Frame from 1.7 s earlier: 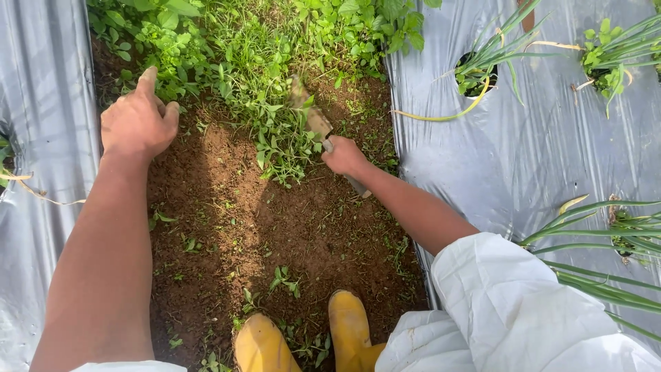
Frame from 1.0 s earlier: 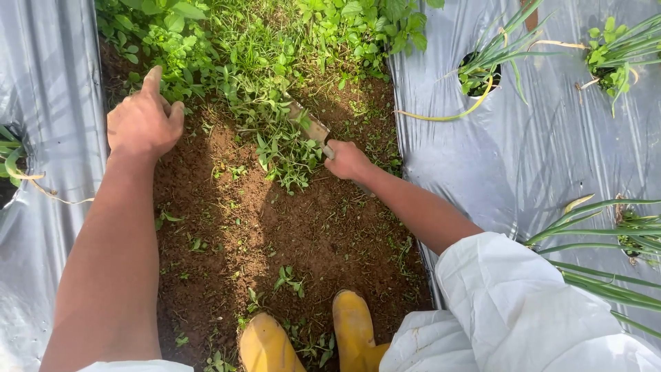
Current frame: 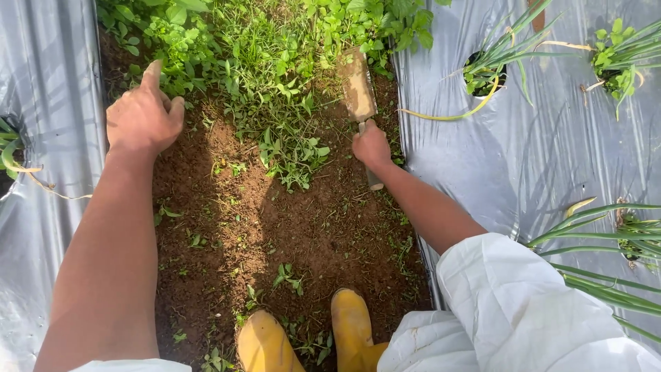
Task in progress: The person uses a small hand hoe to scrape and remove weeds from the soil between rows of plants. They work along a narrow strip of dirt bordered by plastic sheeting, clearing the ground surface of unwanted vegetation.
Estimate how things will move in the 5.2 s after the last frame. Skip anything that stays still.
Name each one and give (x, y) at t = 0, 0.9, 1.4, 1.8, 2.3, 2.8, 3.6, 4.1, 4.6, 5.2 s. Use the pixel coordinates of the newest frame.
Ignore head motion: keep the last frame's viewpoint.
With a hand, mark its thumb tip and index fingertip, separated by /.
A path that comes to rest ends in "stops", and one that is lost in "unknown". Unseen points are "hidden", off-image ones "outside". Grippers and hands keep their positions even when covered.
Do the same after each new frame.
small hand hoe with metal blade: (360, 104) (354, 100) (347, 108) (349, 104) (342, 110) (321, 102) (347, 104) (334, 113) (328, 121) (328, 115)
left hand: (176, 99)/(152, 61) (163, 96)/(136, 59) (167, 95)/(139, 58) (170, 93)/(148, 67) (171, 93)/(147, 58) (172, 90)/(147, 51) (168, 93)/(143, 57) (171, 93)/(147, 55) (172, 95)/(148, 56) (175, 93)/(154, 62)
right hand: (359, 136)/(359, 134) (359, 135)/(361, 129) (361, 144)/(360, 136) (356, 138)/(356, 129) (351, 145)/(350, 142) (339, 139)/(338, 138) (344, 141)/(344, 139) (343, 146)/(343, 146) (343, 147)/(342, 143) (335, 155)/(333, 151)

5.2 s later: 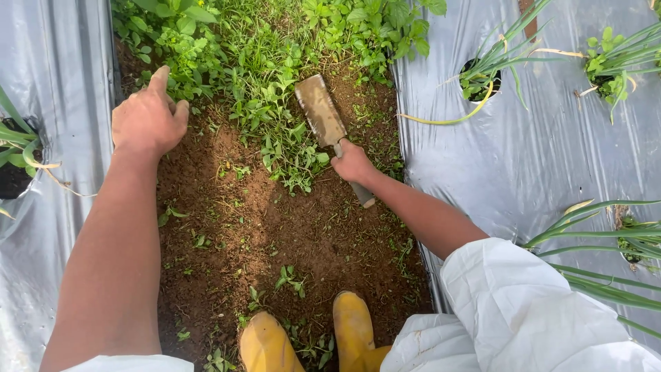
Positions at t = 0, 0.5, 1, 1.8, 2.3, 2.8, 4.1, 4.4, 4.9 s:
small hand hoe with metal blade: (328, 125) (332, 134) (343, 123) (301, 151) (355, 115) (350, 111) (384, 120) (382, 121) (376, 121)
right hand: (336, 163)/(333, 160) (343, 167)/(340, 163) (342, 159)/(341, 157) (330, 180)/(324, 176) (359, 146)/(360, 139) (345, 140)/(351, 142) (364, 152)/(368, 152) (360, 154)/(366, 151) (358, 159)/(368, 150)

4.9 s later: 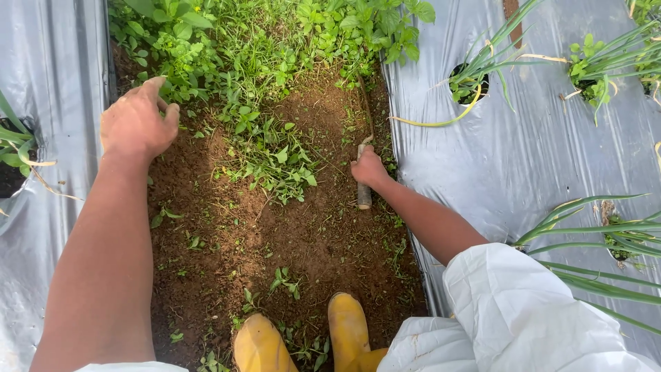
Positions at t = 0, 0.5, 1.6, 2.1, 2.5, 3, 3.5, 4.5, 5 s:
small hand hoe with metal blade: (370, 125) (369, 124) (384, 75) (423, 58) (406, 69) (390, 72) (379, 72) (376, 93) (388, 89)
right hand: (352, 163)/(362, 153) (352, 164)/(362, 156) (356, 109)/(364, 111) (380, 83)/(384, 81) (372, 99)/(376, 100) (363, 98)/(366, 102) (365, 104)/(367, 106) (362, 117)/(365, 120) (362, 120)/(371, 118)

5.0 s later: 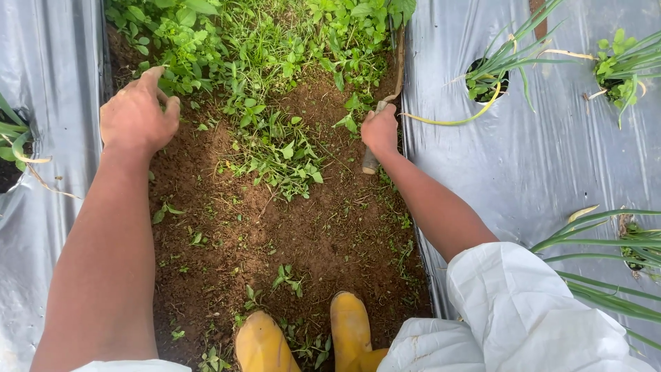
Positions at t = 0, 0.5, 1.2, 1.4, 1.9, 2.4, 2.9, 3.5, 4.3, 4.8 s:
small hand hoe with metal blade: (399, 83) (388, 77) (383, 98) (368, 105) (376, 84) (377, 88) (396, 77) (388, 85) (388, 81) (378, 92)
left hand: (174, 99)/(158, 69) (172, 99)/(159, 70) (170, 96)/(153, 66) (178, 94)/(165, 63) (178, 93)/(162, 65) (196, 91)/(180, 60) (184, 88)/(169, 58) (180, 89)/(164, 59) (180, 87)/(166, 55) (182, 90)/(170, 60)
right hand: (370, 114)/(380, 112) (370, 105)/(374, 107) (369, 130)/(370, 128) (364, 139)/(367, 141) (365, 106)/(363, 110) (369, 113)/(368, 117) (377, 103)/(377, 113) (377, 106)/(375, 116) (378, 103)/(376, 117) (369, 112)/(370, 121)

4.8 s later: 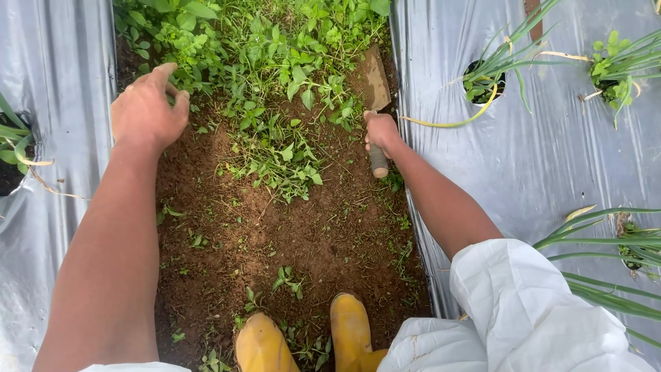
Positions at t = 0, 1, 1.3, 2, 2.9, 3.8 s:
small hand hoe with metal blade: (377, 94) (367, 87) (377, 89) (387, 86) (372, 100) (329, 131)
left hand: (183, 92)/(171, 63) (171, 79)/(167, 54) (175, 79)/(171, 54) (165, 80)/(159, 54) (165, 82)/(161, 58) (167, 83)/(164, 59)
right hand: (369, 114)/(369, 123) (362, 109)/(364, 120) (367, 117)/(367, 132) (369, 116)/(369, 124) (368, 118)/(364, 125) (340, 153)/(345, 166)

